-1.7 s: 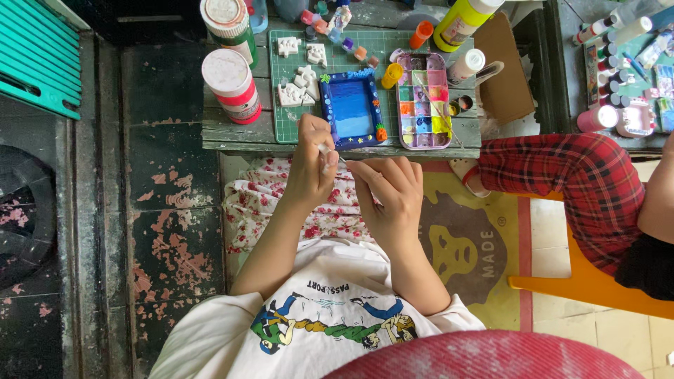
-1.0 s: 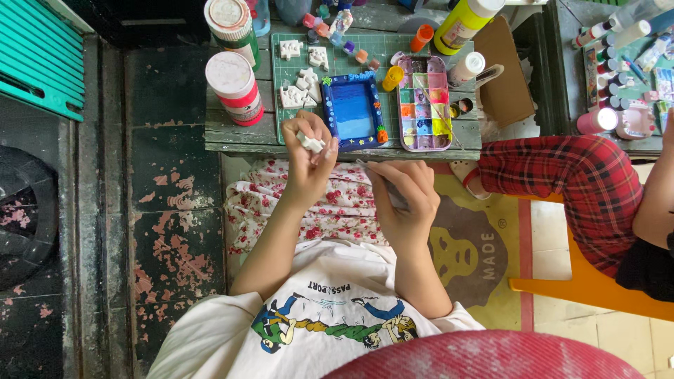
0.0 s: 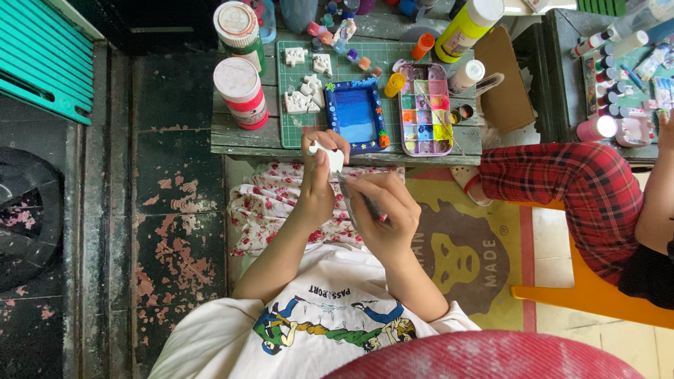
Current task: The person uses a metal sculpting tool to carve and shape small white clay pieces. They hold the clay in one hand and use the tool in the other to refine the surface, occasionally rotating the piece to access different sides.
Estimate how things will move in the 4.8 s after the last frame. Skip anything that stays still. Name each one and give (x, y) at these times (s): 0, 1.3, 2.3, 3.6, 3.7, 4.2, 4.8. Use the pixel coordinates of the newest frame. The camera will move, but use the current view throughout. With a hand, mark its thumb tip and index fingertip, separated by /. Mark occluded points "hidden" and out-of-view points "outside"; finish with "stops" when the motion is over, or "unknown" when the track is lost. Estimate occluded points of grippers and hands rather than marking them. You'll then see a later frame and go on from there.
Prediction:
small white clay puzzle piece: (329, 157) (319, 146) (337, 157) (336, 152) (337, 151) (346, 158) (344, 171)
folded gray sandpaper: (360, 203) (371, 199) (389, 191) (381, 187) (386, 189) (388, 184) (370, 179)
left hand: (320, 149)/(332, 147) (334, 152)/(327, 144) (326, 146)/(361, 145) (331, 143)/(337, 138) (339, 150)/(340, 140) (331, 155)/(350, 162) (337, 164)/(343, 165)
right hand: (351, 186)/(353, 178) (371, 178)/(376, 167) (373, 184)/(378, 176) (381, 177)/(387, 171) (377, 178)/(382, 174) (380, 174)/(386, 168) (366, 186)/(365, 178)

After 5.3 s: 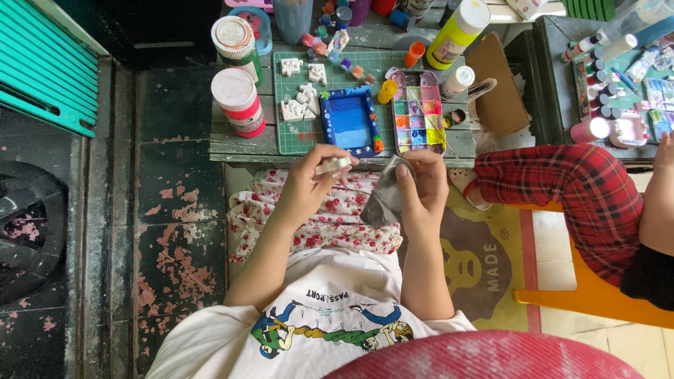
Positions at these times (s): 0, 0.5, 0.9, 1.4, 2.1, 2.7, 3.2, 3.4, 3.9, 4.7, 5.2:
small white clay puzzle piece: (333, 165) (342, 165) (346, 154) (319, 133) (291, 83) stops
folded gray sandpaper: (385, 194) (365, 214) (360, 211) (365, 216) (403, 222) (409, 218) (396, 220) (389, 228) (386, 228) (404, 223) (383, 214)
left hand: (342, 171)/(345, 155) (332, 168)/(349, 142) (328, 164)/(336, 133) (311, 151)/(310, 138) (290, 94)/(279, 83) (317, 130)/(304, 106) (317, 151)/(310, 133) (329, 167)/(314, 138) (324, 160)/(317, 132) (327, 119)/(310, 90) (302, 99)/(304, 92)
right hand: (400, 167)/(407, 156) (352, 183)/(354, 160) (361, 170)/(357, 159) (363, 174)/(354, 168) (413, 181)/(405, 178) (423, 180)/(416, 175) (386, 198)/(394, 168) (374, 199)/(384, 166) (377, 196)/(390, 165) (395, 195)/(406, 162) (382, 179)/(387, 153)

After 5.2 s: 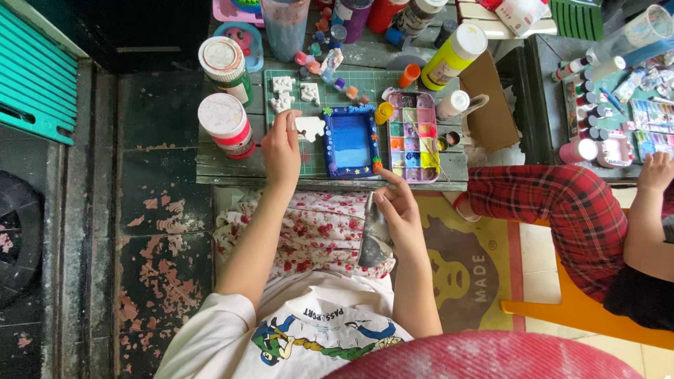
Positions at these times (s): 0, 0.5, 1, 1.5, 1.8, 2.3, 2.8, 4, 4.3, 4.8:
larger white clay puzzle piece: (310, 127) (335, 181) (318, 182) (317, 193) (317, 199) (324, 206) (317, 195) (315, 194) (314, 184) (328, 198)
folded gray sandpaper: (375, 233) (347, 236) (352, 246) (362, 221) (366, 208) (343, 203) (331, 216) (346, 226) (373, 212) (354, 199)
left hand: (294, 115)/(296, 107) (313, 165)/(324, 159) (318, 173)/(332, 166) (306, 168)/(322, 181) (313, 172)/(325, 192) (325, 178)/(328, 190) (314, 169)/(317, 181) (314, 163)/(314, 181) (337, 195)/(328, 169) (329, 194)/(324, 182)
right hand: (374, 197)/(380, 170) (353, 189)/(345, 177) (358, 196)/(351, 182) (366, 209)/(371, 180) (365, 214)/(365, 203) (357, 211)/(344, 197) (345, 221)/(330, 210) (357, 227)/(343, 220) (371, 212)/(369, 204) (359, 203)/(352, 191)

